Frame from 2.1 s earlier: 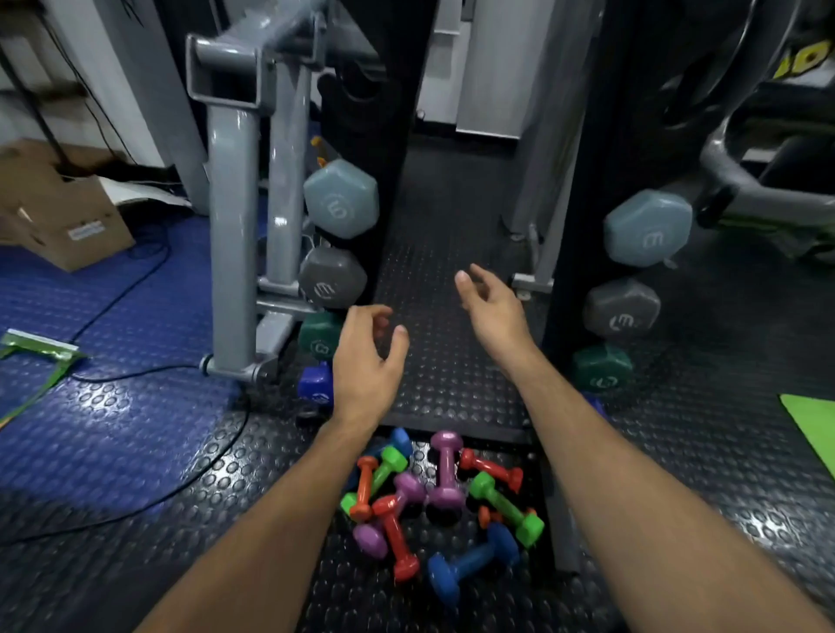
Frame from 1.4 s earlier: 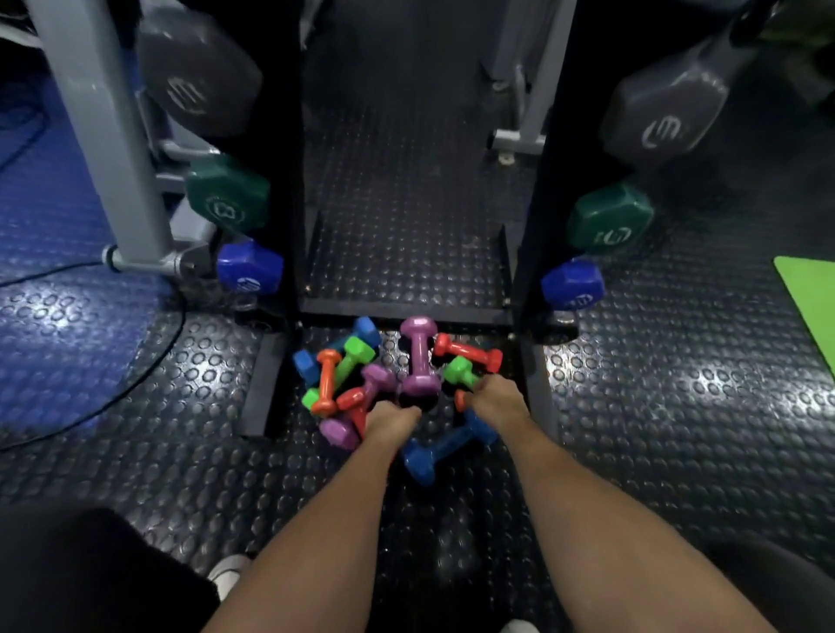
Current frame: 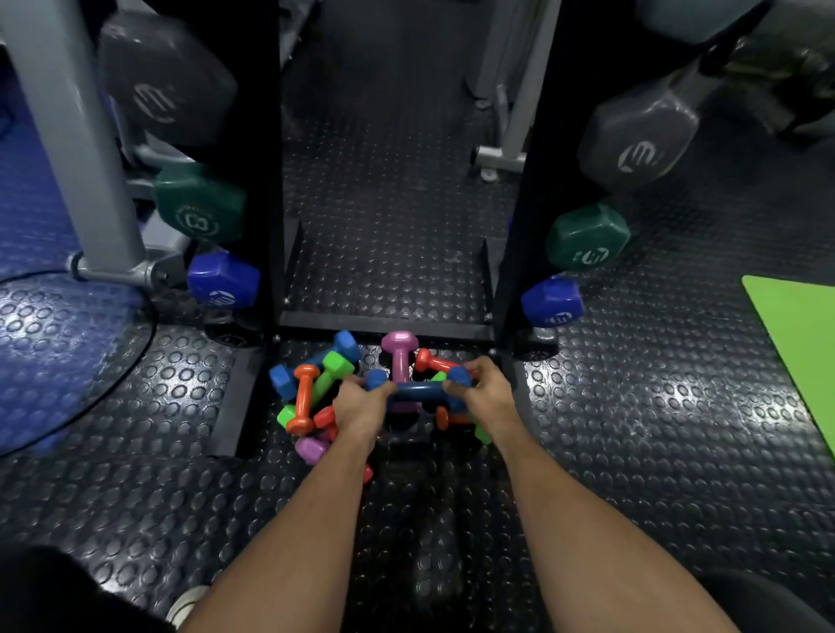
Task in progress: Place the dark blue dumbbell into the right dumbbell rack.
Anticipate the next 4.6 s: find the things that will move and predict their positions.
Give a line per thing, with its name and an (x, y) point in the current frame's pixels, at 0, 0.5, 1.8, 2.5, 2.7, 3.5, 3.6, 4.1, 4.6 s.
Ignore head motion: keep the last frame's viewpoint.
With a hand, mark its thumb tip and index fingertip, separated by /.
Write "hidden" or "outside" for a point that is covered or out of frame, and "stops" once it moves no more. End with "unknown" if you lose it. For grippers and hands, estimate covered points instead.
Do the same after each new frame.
blue dumbbell: (417, 390) (439, 327) hidden outside outside outside outside outside outside
left hand: (394, 382)/(373, 385) (408, 318)/(390, 327) outside unknown
right hand: (446, 386)/(461, 375) (494, 324)/(484, 301) outside outside outside outside outside outside outside

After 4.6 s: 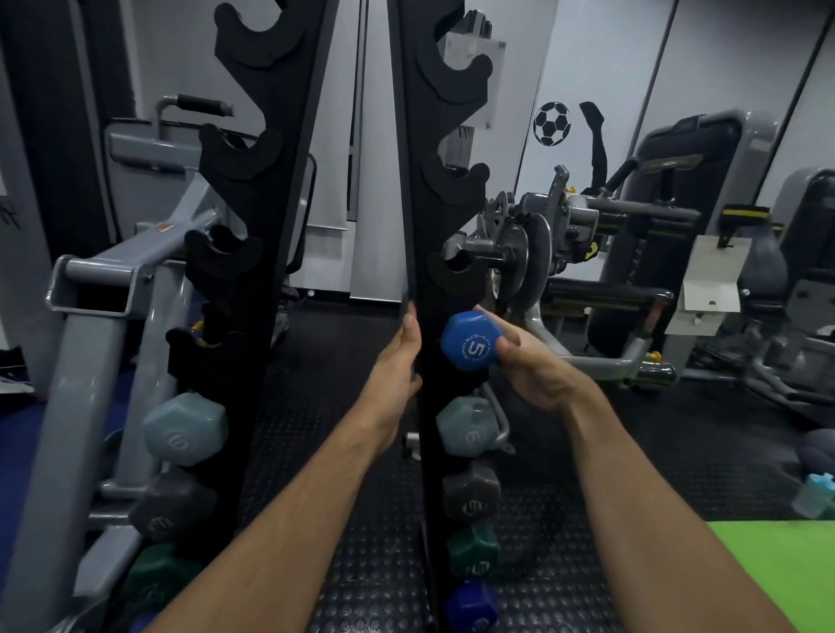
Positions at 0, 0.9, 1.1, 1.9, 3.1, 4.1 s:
blue dumbbell: hidden hidden outside outside outside (272, 605)
left hand: (418, 310)/(419, 300) (429, 311)/(414, 301) (412, 355)/(399, 336) outside outside outside
right hand: (486, 352)/(463, 317) (455, 353)/(472, 314) (462, 366)/(506, 326) outside outside (301, 555)/(309, 550)

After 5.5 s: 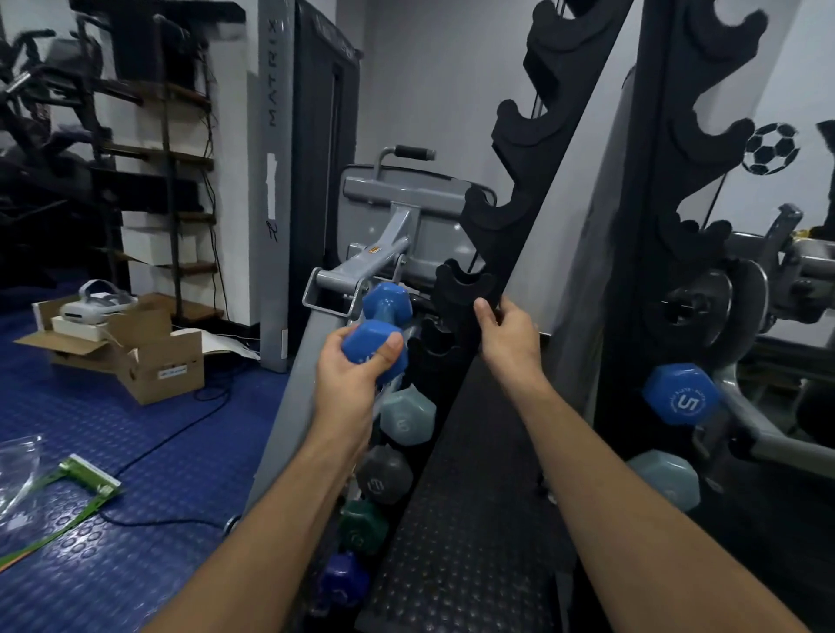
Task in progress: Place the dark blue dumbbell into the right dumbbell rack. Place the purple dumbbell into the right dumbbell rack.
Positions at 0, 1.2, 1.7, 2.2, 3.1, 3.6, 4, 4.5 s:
blue dumbbell: (380, 333) (436, 339) stops
left hand: (397, 341)/(374, 330) (473, 354)/(433, 305) (442, 370)/(411, 341) (453, 556)/(454, 554) outside outside outside outside
right hand: (476, 297)/(481, 292) (484, 309)/(489, 290) (494, 372)/(506, 350) (492, 533)/(492, 521) outside outside outside outside

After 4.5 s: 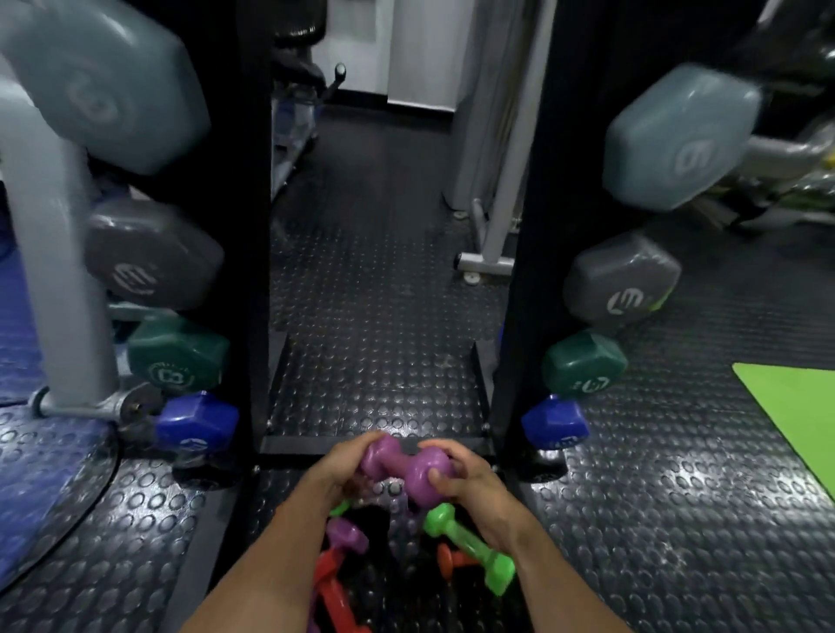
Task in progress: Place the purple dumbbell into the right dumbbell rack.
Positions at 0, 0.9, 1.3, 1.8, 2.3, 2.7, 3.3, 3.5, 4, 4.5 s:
left hand: (386, 432)/(386, 458) (480, 227)/(495, 275) unknown
right hand: (422, 482)/(420, 452) (735, 207)/(764, 107) unknown

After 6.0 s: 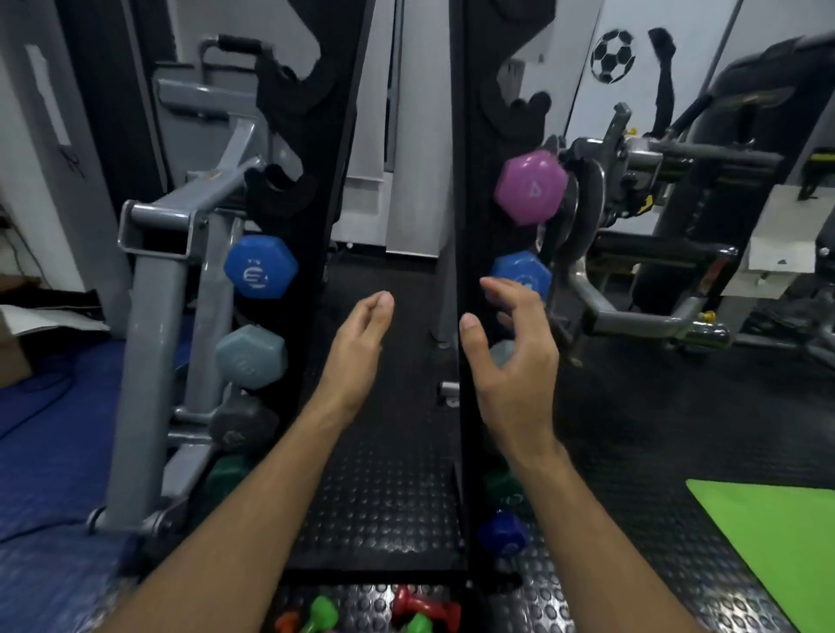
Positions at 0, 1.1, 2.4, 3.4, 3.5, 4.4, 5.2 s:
purple dumbbell: hidden outside outside (361, 398) (351, 367) (187, 156) (250, 144)
left hand: (392, 294)/(396, 288) outside outside (339, 431)/(335, 410) (330, 397)/(336, 371) (168, 174)/(189, 173) (275, 147)/(252, 128)
right hand: (472, 315)/(487, 284) outside outside (388, 364)/(395, 355) (384, 329)/(390, 322) (348, 115)/(349, 148) (319, 144)/(320, 159)

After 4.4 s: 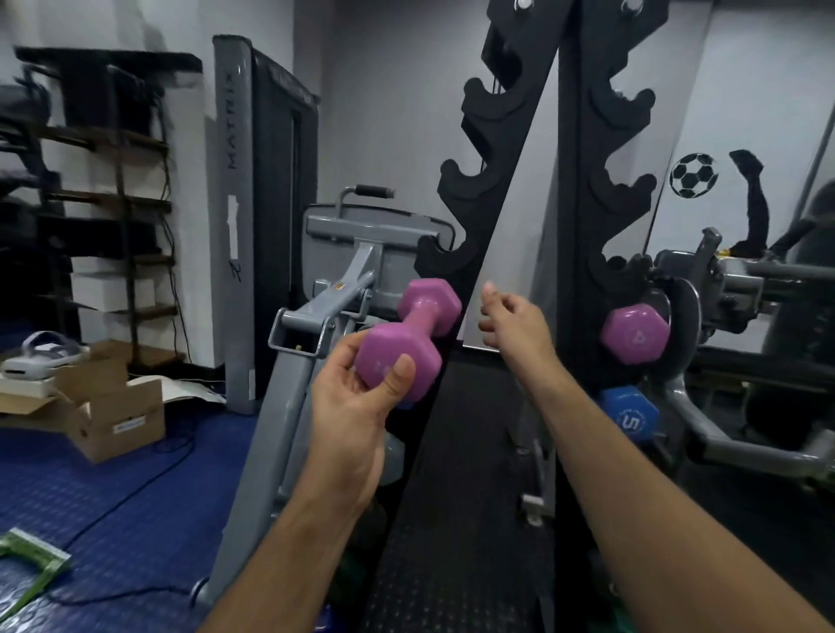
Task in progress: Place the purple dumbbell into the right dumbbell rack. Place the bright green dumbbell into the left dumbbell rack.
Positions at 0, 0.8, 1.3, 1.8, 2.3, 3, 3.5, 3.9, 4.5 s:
purple dumbbell: (411, 339) (409, 299) (414, 302) (413, 303) (413, 309) hidden hidden hidden hidden
left hand: (414, 361)/(392, 336) (428, 303)/(408, 285) (434, 316)/(417, 301) (434, 316)/(418, 302) (413, 332)/(378, 303) (428, 605)/(425, 599) outside outside outside
right hand: (484, 283)/(477, 299) (457, 298)/(448, 301) (457, 294)/(451, 306) (457, 298)/(455, 303) (461, 341)/(472, 325) (471, 582)/(480, 570) outside outside outside

